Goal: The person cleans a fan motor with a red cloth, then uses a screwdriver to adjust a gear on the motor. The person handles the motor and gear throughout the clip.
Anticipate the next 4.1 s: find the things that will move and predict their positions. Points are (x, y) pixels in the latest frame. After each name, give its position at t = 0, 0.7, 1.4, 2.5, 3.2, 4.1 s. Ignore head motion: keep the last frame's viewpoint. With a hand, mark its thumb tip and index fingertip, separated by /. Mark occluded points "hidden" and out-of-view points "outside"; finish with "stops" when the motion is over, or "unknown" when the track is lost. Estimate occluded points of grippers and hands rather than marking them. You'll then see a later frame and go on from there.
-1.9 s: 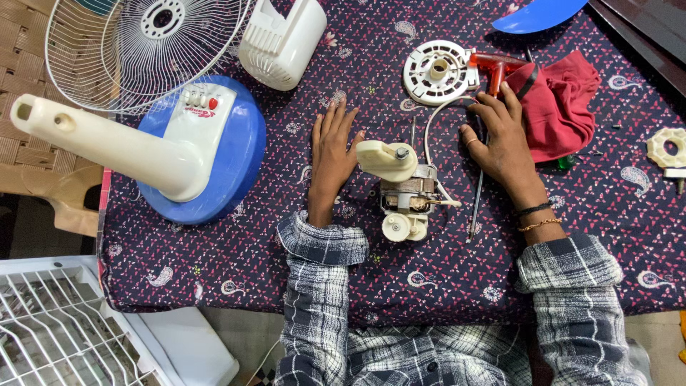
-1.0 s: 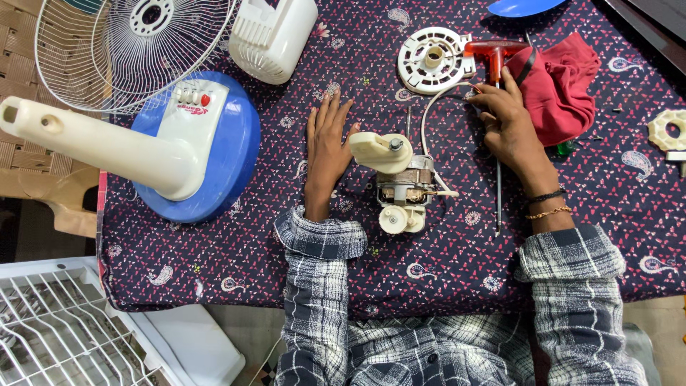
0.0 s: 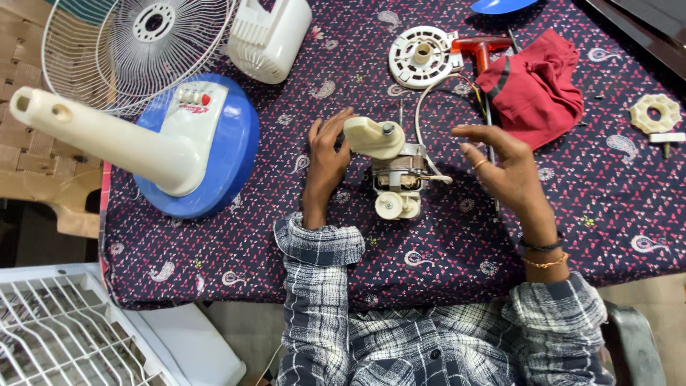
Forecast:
fan motor with cream bracket and gearbox: (398, 168) (398, 168) (416, 158) (414, 147) stops
red cloth: (536, 91) (536, 91) (536, 91) (594, 76) (407, 131) (502, 149)
left hand: (349, 141)/(354, 115) (340, 145)/(344, 132) (362, 164)/(346, 126) (396, 104)/(403, 78) (358, 129)/(386, 103) (420, 134)/(401, 102)
right hand: (464, 149)/(459, 133) (368, 219)/(429, 171) (449, 186)/(448, 133) (603, 120)/(651, 83) (401, 187)/(386, 153) (558, 164)/(548, 141)

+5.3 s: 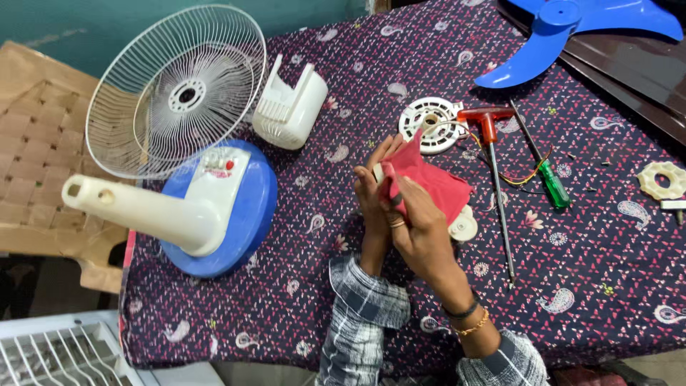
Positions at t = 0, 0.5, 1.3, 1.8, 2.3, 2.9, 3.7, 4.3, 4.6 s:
fan motor with cream bracket and gearbox: (420, 210) (430, 221) (427, 216) (418, 207) (423, 217) (424, 218) (406, 203) (412, 186) (404, 188)
red cloth: (427, 182) (656, 234) (651, 227) (470, 219) (631, 243) (484, 218) (436, 196) (442, 169) (453, 195)
left hand: (352, 167)/(388, 136) (366, 171)/(404, 160) (377, 155)/(387, 172) (360, 153)/(371, 171) (363, 161)/(388, 163) (374, 171)/(391, 167) (390, 179)/(367, 147) (416, 217)/(397, 159) (399, 194)/(398, 158)
right hand: (388, 204)/(391, 169) (661, 213)/outside (671, 291)/(668, 248) (417, 262)/(403, 227) outside/(677, 257) (472, 266)/(466, 220) (451, 207)/(437, 178) (415, 210)/(403, 169) (405, 235)/(405, 193)

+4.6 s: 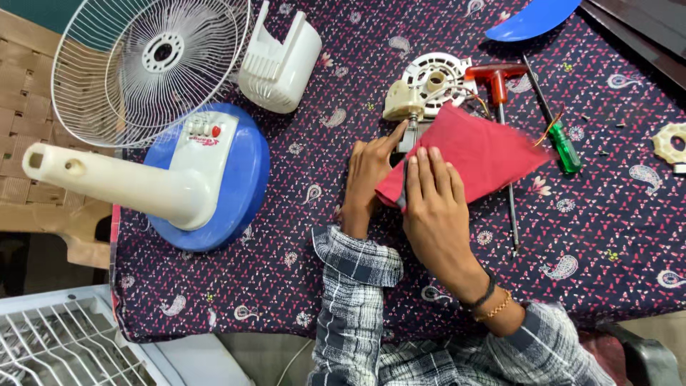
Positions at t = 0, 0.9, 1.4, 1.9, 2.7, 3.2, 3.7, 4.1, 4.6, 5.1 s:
fan motor with cream bracket and gearbox: (411, 148) (426, 136) (422, 142) (428, 119) (411, 125) (390, 126) (406, 125) (413, 130) (392, 145) (394, 150)
red cloth: (469, 153) (522, 144) (494, 131) (568, 149) (484, 118) (549, 144) (437, 101) (464, 113) (655, 101) (452, 124)
left hand: (406, 154)/(406, 114) (434, 171)/(404, 111) (433, 175)/(411, 110) (449, 146)/(402, 108) (376, 134)/(415, 120) (366, 154)/(382, 133) (416, 153)/(408, 132) (424, 160)/(391, 106) (394, 185)/(374, 119) (406, 175)/(384, 123)
right hand: (412, 198)/(414, 152) (518, 197)/(481, 154) (439, 162)/(449, 115) (630, 159)/(608, 140) (436, 160)/(464, 109) (589, 155)/(575, 140) (451, 139)/(440, 84) (467, 143)/(461, 129) (669, 111)/(661, 84) (443, 180)/(432, 130)

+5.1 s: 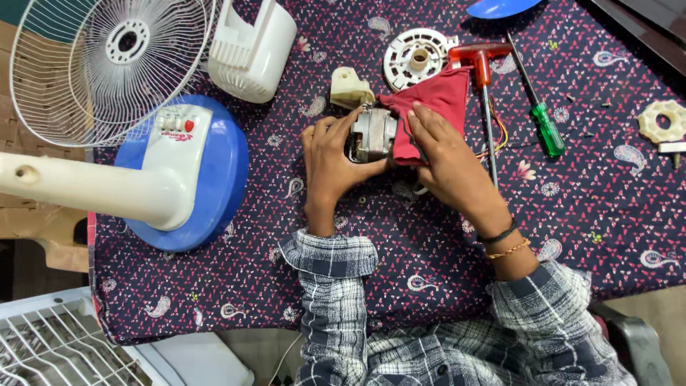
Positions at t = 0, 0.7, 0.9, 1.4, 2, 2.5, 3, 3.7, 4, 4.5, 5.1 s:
fan motor with cream bracket and gearbox: (374, 136) (372, 142) (371, 144) (367, 147) (374, 149) (371, 152) (374, 165) (369, 178) (370, 175) (367, 171) (375, 161)
red cloth: (432, 107) (430, 97) (436, 107) (433, 104) (434, 100) (436, 106) (438, 114) (439, 142) (443, 143) (442, 145) (443, 134)
left hand: (387, 162)/(361, 108) (379, 176)/(361, 112) (379, 181)/(361, 115) (381, 181)/(353, 116) (393, 179)/(353, 120) (388, 183)/(354, 121) (389, 197)/(351, 145) (397, 179)/(358, 163) (392, 168)/(346, 152) (391, 168)/(367, 156) (409, 148)/(350, 131)
right hand: (425, 165)/(411, 114) (428, 138)/(408, 113) (412, 130)/(424, 141) (409, 132)/(420, 142) (409, 128)/(427, 134) (415, 136)/(428, 148) (406, 156)/(420, 145) (406, 202)/(423, 164) (408, 205)/(426, 166) (405, 199)/(421, 163) (417, 165)/(429, 150)

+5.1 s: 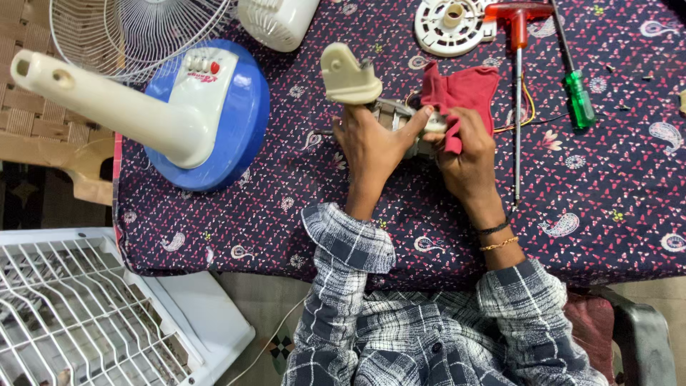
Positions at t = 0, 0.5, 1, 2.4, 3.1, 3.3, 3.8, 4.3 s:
fan motor with cream bracket and gearbox: (388, 124) (389, 132) (391, 144) (385, 156) (373, 143) stops
red cloth: (461, 96) (453, 97) (464, 115) (587, 129) (609, 113) (601, 112) stops
left hand: (425, 113)/(365, 92) (391, 123)/(365, 100) (409, 159)/(367, 131) (397, 176)/(356, 146) (365, 144)/(342, 106) (367, 142)/(349, 103) (365, 141)/(347, 104) (359, 140)/(350, 105)
right hand: (431, 131)/(445, 116) (431, 130)/(440, 119) (421, 160)/(454, 149) (626, 143)/(618, 124) (666, 127)/(663, 128) (593, 156)/(632, 136) (406, 175)/(416, 135) (402, 179)/(419, 137)

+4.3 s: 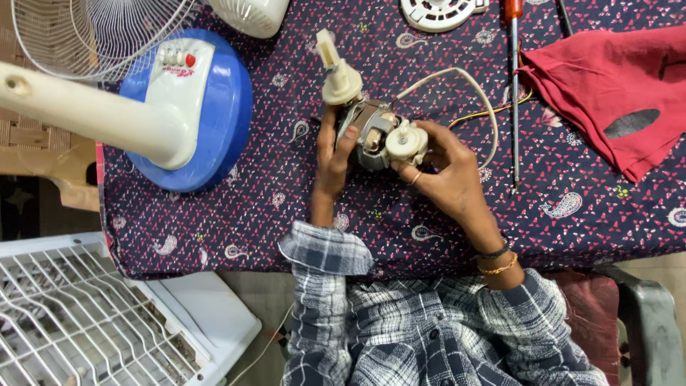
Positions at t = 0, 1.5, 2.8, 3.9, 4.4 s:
fan motor with cream bracket and gearbox: (371, 132) (377, 143) (380, 142) stops
left hand: (352, 129)/(342, 92) (370, 98)/(308, 79) (399, 148)/(411, 122) (393, 151)/(404, 120) (390, 155)/(407, 121)
right hand: (399, 168)/(415, 122) (407, 178)/(417, 131) (407, 180)/(418, 132) stops

